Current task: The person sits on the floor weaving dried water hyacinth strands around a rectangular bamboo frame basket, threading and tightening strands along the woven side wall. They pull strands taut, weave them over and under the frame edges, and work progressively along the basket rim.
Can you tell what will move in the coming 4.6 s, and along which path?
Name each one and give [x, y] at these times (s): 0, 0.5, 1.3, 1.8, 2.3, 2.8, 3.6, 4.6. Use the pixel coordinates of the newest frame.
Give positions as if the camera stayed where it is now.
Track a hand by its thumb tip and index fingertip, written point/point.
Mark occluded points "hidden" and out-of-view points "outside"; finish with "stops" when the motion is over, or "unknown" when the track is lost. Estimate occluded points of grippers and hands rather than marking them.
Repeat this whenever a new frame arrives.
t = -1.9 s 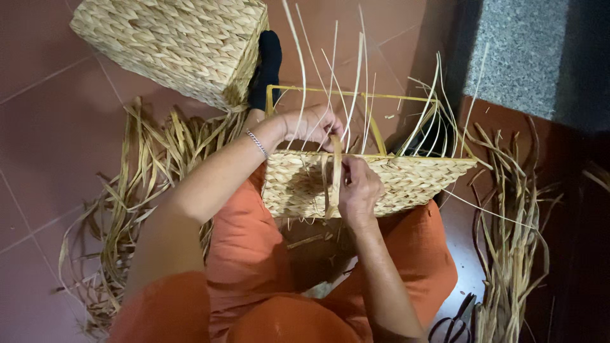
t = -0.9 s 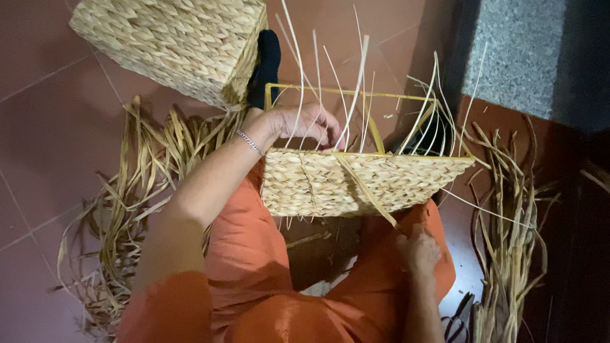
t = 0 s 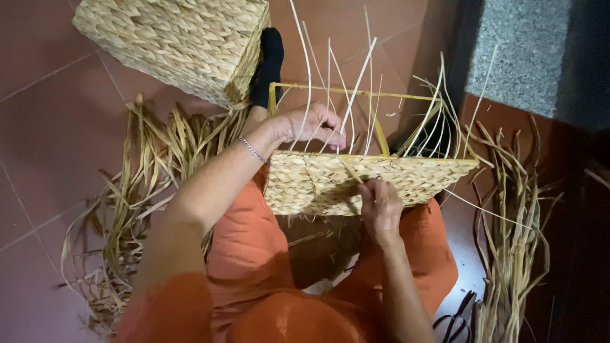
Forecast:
dried water hyacinth weaving strand: [355, 175] [378, 213] [379, 166] [369, 153] [340, 165] [346, 167] [346, 167] [352, 192]
left hand: [340, 143]/[340, 146] [340, 109]/[351, 123] [345, 140]/[358, 110] [343, 134]/[353, 127] [343, 134]/[345, 128] [340, 149]/[344, 136] [343, 150]/[353, 142] [332, 136]/[345, 136]
right hand: [363, 184]/[368, 188] [391, 225]/[382, 218] [389, 185]/[380, 204] [387, 146]/[370, 170] [339, 180]/[345, 161] [345, 177]/[346, 154] [346, 160]/[353, 159] [361, 230]/[370, 221]

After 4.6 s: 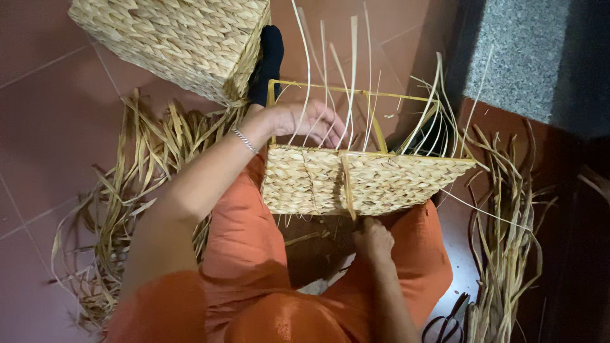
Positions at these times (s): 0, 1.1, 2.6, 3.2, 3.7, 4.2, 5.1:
dried water hyacinth weaving strand: [349, 192] [337, 220] [323, 224] [300, 212] [291, 205] [330, 205] [340, 180]
left hand: [331, 136]/[343, 137] [278, 175]/[280, 169] [318, 233]/[316, 236] [289, 229]/[292, 228] [265, 232]/[270, 236] [315, 249]/[312, 246] [333, 150]/[327, 140]
right hand: [357, 231]/[366, 222] [341, 234]/[340, 229] [330, 230]/[330, 234] [361, 220]/[362, 222] [387, 205]/[395, 200] [331, 211]/[326, 211] [345, 197]/[350, 195]

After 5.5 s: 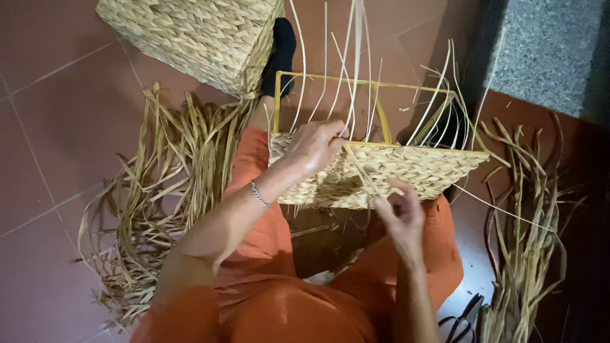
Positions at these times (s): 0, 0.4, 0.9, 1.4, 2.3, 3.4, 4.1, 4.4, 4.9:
dried water hyacinth weaving strand: [366, 178] [436, 189] [383, 166] [368, 149] [382, 150] [381, 151] [381, 147] [380, 149] [375, 178]
left hand: [343, 142]/[343, 136] [282, 83]/[286, 74] [338, 118]/[352, 112] [344, 134]/[348, 113] [353, 136]/[360, 127] [355, 148]/[362, 141] [356, 148]/[364, 140] [352, 151]/[362, 141] [353, 141]/[361, 143]
right hand: [378, 200]/[386, 187] [453, 216]/[453, 205] [390, 185]/[382, 189] [380, 157]/[375, 168] [359, 165]/[361, 149] [358, 160]/[363, 153] [360, 155]/[364, 157] [358, 155]/[361, 152] [392, 202]/[395, 202]

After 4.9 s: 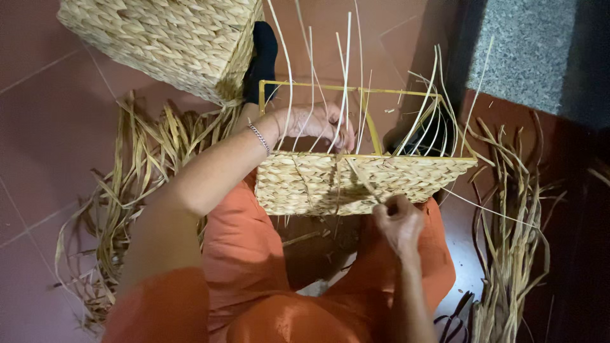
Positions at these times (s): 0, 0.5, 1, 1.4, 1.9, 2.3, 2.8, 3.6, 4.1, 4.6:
dried water hyacinth weaving strand: [364, 181] [383, 195] [364, 177] [353, 178] [381, 209] [390, 189] [366, 196] [358, 184] [358, 161] [348, 180]
left hand: [341, 147]/[349, 148] [350, 145]/[350, 149] [355, 144]/[351, 147] [355, 137]/[348, 145] [353, 125]/[362, 128] [353, 131]/[359, 130] [354, 140]/[355, 130] [348, 139]/[357, 135] [346, 140]/[352, 133] [346, 152]/[351, 145]
right hand: [382, 205]/[385, 204] [418, 226]/[423, 229] [372, 192]/[377, 183] [358, 190]/[364, 191] [389, 209]/[384, 203] [436, 218]/[425, 209] [379, 187]/[369, 199] [369, 155]/[365, 168] [377, 161]/[365, 166] [361, 176]/[358, 168]

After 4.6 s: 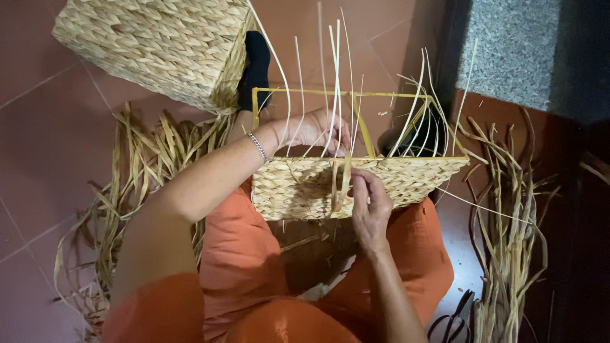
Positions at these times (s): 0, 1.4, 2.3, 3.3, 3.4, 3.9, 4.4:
dried water hyacinth weaving strand: [344, 183] [338, 186] [355, 181] [392, 192] [386, 176] [364, 193] [352, 170]
left hand: [341, 155]/[345, 148] [337, 153]/[345, 153] [334, 157]/[344, 158] [338, 159]/[344, 154] [341, 150]/[352, 148] [345, 148]/[362, 137] [341, 152]/[349, 140]
right hand: [356, 179]/[353, 171] [355, 190]/[354, 195] [359, 202]/[366, 188] [401, 202]/[398, 191] [409, 201]/[411, 187] [379, 193]/[372, 197] [353, 152]/[351, 169]

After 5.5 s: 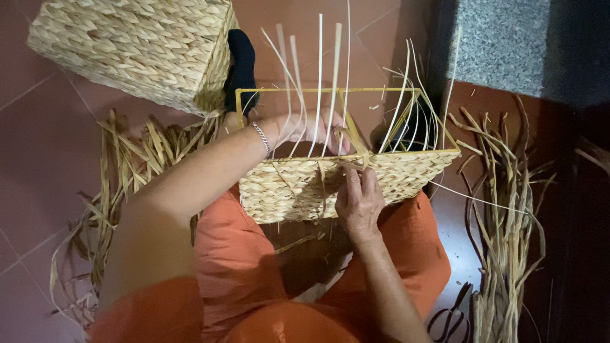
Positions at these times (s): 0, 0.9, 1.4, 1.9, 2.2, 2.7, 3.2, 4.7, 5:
dried water hyacinth weaving strand: [356, 159] [360, 175] [375, 188] [357, 172] [355, 169] [353, 180] [383, 185] [360, 174] [347, 169]
left hand: [338, 154]/[344, 146] [337, 151]/[351, 147] [348, 151]/[348, 155] [351, 145]/[350, 154] [353, 144]/[348, 152] [354, 139]/[354, 146] [353, 134]/[365, 128] [341, 159]/[353, 147] [342, 158]/[355, 151]
right hand: [351, 185]/[351, 161] [375, 192]/[373, 192] [407, 215]/[409, 217] [365, 184]/[372, 180] [358, 181]/[366, 178] [360, 200]/[367, 201] [386, 198]/[391, 184] [356, 182]/[349, 164] [352, 170]/[355, 164]

